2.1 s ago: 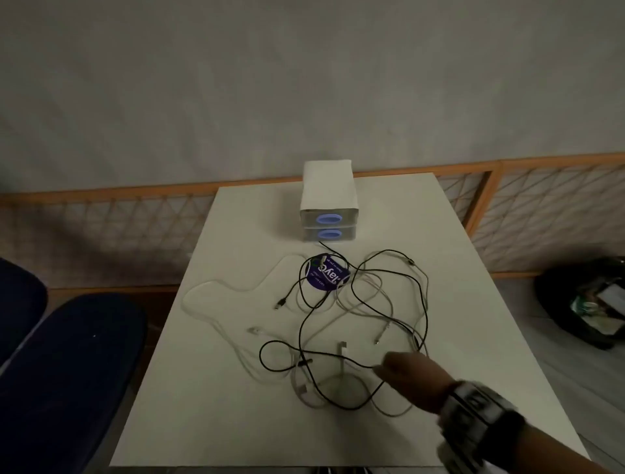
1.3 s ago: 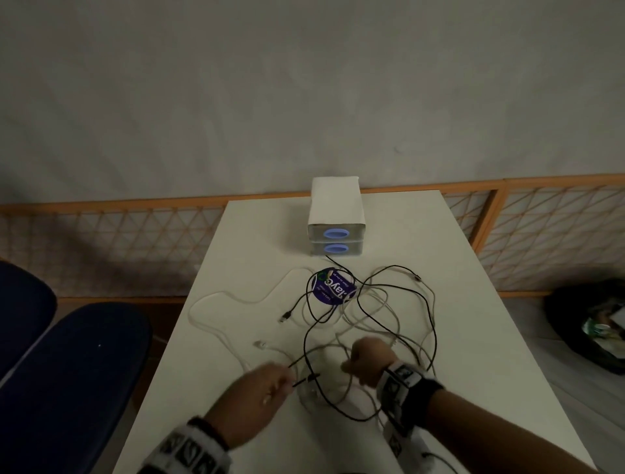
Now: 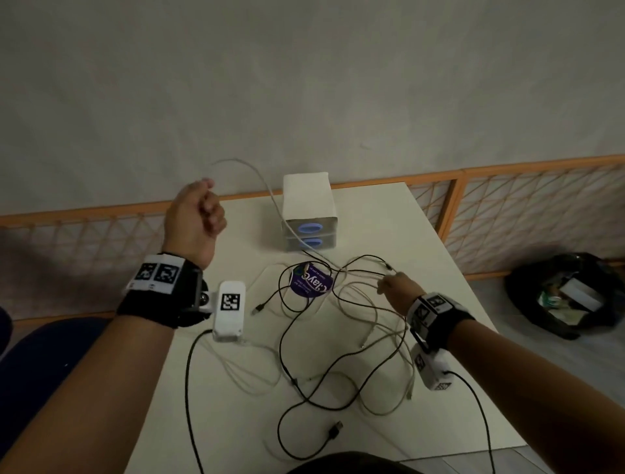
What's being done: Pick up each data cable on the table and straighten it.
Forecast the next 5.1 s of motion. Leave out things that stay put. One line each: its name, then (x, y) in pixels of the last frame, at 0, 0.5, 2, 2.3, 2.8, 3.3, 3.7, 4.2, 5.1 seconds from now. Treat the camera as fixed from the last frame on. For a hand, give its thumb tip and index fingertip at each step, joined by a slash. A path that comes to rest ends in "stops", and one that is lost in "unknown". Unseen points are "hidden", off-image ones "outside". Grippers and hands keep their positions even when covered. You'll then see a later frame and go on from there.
bunch of black and white data cables: (337, 313) (343, 321) (339, 286) (333, 279) (328, 282) (335, 267) (347, 217) (346, 220) (325, 263)
left hand: (205, 184)/(211, 187) (333, 256)/(323, 284) (267, 247)/(275, 253) (296, 250)/(309, 256) (305, 235)/(309, 249) (220, 194)/(227, 203) (227, 207)/(235, 217) (224, 212)/(231, 221) (226, 219)/(234, 228)
right hand: (381, 283)/(381, 294) (337, 235)/(342, 235) (348, 350)/(347, 356) (324, 259)/(326, 255) (323, 269)/(325, 264) (389, 200)/(390, 211) (469, 48)/(465, 65) (391, 62)/(393, 58) (371, 253)/(365, 247)

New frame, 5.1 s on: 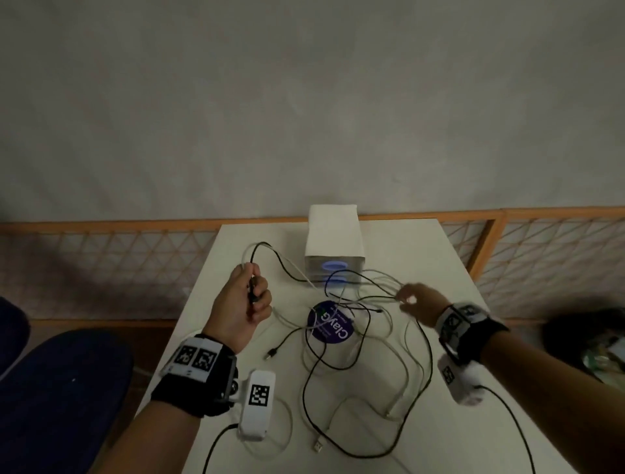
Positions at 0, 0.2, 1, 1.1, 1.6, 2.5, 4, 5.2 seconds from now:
bunch of black and white data cables: (352, 318) (346, 317) (345, 322) (342, 324) (354, 325) (356, 319) (356, 327) (351, 292)
left hand: (249, 264)/(257, 276) (263, 276)/(269, 289) (256, 283)/(261, 284) (253, 284)/(257, 285) (262, 287)/(272, 291) (300, 280)/(309, 291) (328, 273)/(320, 301) (213, 215)/(216, 223)
right hand: (402, 306)/(395, 297) (386, 362)/(371, 343) (327, 385)/(326, 376) (329, 383)/(330, 377) (329, 402)/(331, 393) (376, 260)/(370, 257) (339, 285)/(338, 283) (384, 297)/(407, 312)

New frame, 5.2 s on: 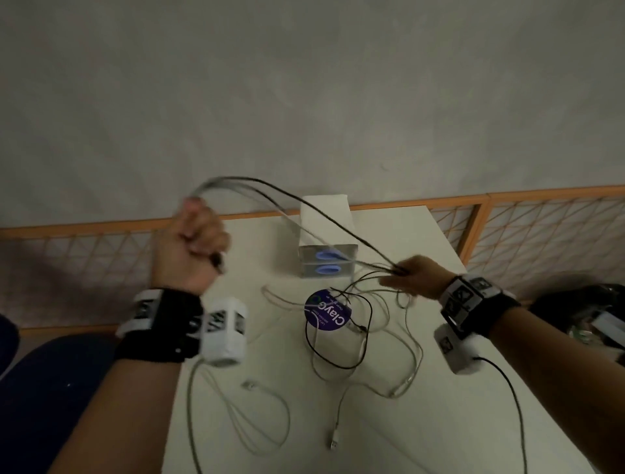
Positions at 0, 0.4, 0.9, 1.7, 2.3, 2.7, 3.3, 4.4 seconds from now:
bunch of black and white data cables: (347, 274) (355, 261) (343, 279) (344, 313) (330, 314) (327, 300) (341, 241) (349, 311)
left hand: (207, 203)/(210, 209) (218, 228)/(221, 241) (223, 233)/(232, 246) (272, 282)/(284, 281) (298, 258)/(304, 289) (287, 232)/(289, 257) (206, 209)/(219, 222) (258, 254)/(265, 257)
right hand: (378, 279)/(402, 292) (417, 198)/(423, 213) (402, 216)/(405, 214) (346, 334)/(345, 341) (300, 263)/(301, 261) (307, 280)/(302, 275) (404, 234)/(421, 258) (315, 406)/(291, 397)

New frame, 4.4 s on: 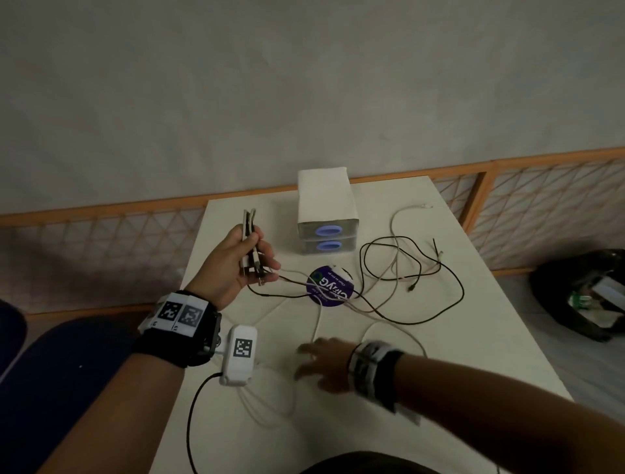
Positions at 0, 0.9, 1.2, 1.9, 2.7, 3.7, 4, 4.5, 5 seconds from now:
bunch of black and white data cables: (352, 288) (347, 297) (335, 291) (330, 279) (363, 279) (346, 309) (362, 314) (337, 234) (328, 231)
left hand: (255, 233)/(262, 236) (295, 249)/(303, 255) (305, 244)/(319, 265) (159, 149)/(169, 171) (339, 228)/(344, 241) (319, 225)/(328, 239) (346, 234)/(341, 250) (185, 180)/(196, 191) (253, 211)/(257, 227)
right hand: (320, 381)/(296, 372) (370, 243)/(357, 242) (327, 234)/(316, 233) (392, 346)/(389, 354) (362, 247)/(361, 244) (440, 236)/(418, 189) (337, 254)/(319, 231) (444, 267)/(444, 280) (470, 215)/(486, 191)

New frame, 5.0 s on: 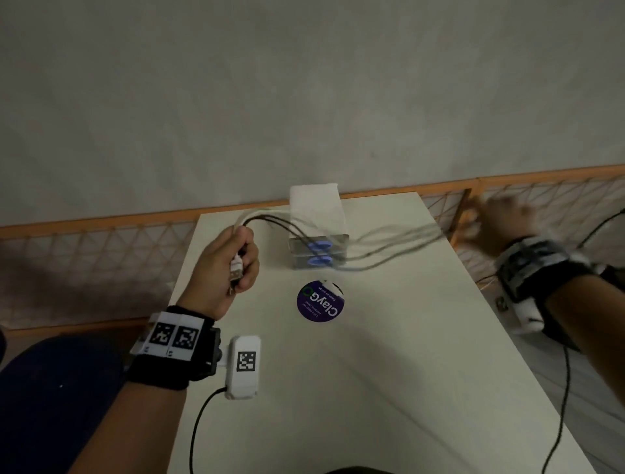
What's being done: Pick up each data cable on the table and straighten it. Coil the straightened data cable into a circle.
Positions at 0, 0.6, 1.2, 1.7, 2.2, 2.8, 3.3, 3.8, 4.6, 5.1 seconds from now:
bunch of black and white data cables: (317, 249) (335, 270) (321, 272) (311, 212) (303, 225) (273, 257) (325, 254) (323, 246) (291, 207) (253, 215)
left hand: (244, 229)/(247, 246) (311, 256)/(314, 268) (317, 281)/(299, 232) (283, 179)/(277, 208) (325, 227)/(334, 237) (244, 193)/(262, 228) (352, 251)/(341, 280) (330, 250)/(332, 265) (301, 189)/(311, 205) (241, 179)/(249, 196)
right hand: (455, 232)/(469, 210) (300, 251)/(308, 270) (317, 253)/(351, 257) (311, 218)/(321, 242) (298, 270)/(308, 277) (328, 312)/(335, 307) (326, 239)/(321, 233) (328, 212)/(311, 189) (316, 271)/(326, 283) (422, 293)/(429, 292)

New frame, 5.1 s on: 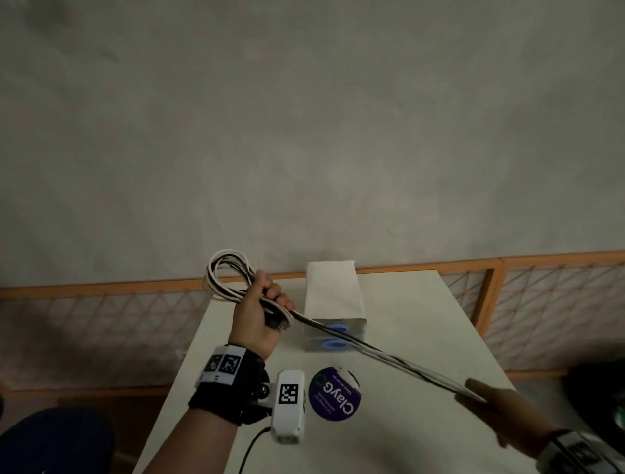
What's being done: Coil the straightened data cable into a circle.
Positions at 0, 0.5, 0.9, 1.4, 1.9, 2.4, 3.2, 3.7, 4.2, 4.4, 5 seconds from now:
bunch of black and white data cables: (269, 305) (261, 315) (301, 305) (329, 327) (354, 364) (339, 373) (348, 374) (344, 362) (340, 353) (316, 327) (238, 307)
left hand: (260, 269)/(266, 288) (268, 286)/(271, 306) (310, 281)/(316, 294) (348, 312)/(348, 339) (376, 348)/(368, 383) (347, 390)/(353, 403) (348, 338)/(355, 345) (370, 342)/(367, 348) (366, 354)/(366, 356) (344, 326)/(346, 323) (241, 269)/(248, 280)
right hand: (450, 404)/(458, 403) (486, 444)/(470, 344) (333, 390)/(337, 404) (341, 385)/(342, 376) (357, 320)/(368, 311) (344, 342)/(326, 318) (331, 308)/(335, 314) (329, 303)/(342, 308) (322, 290)/(331, 289) (336, 288)/(325, 296) (498, 406)/(532, 449)

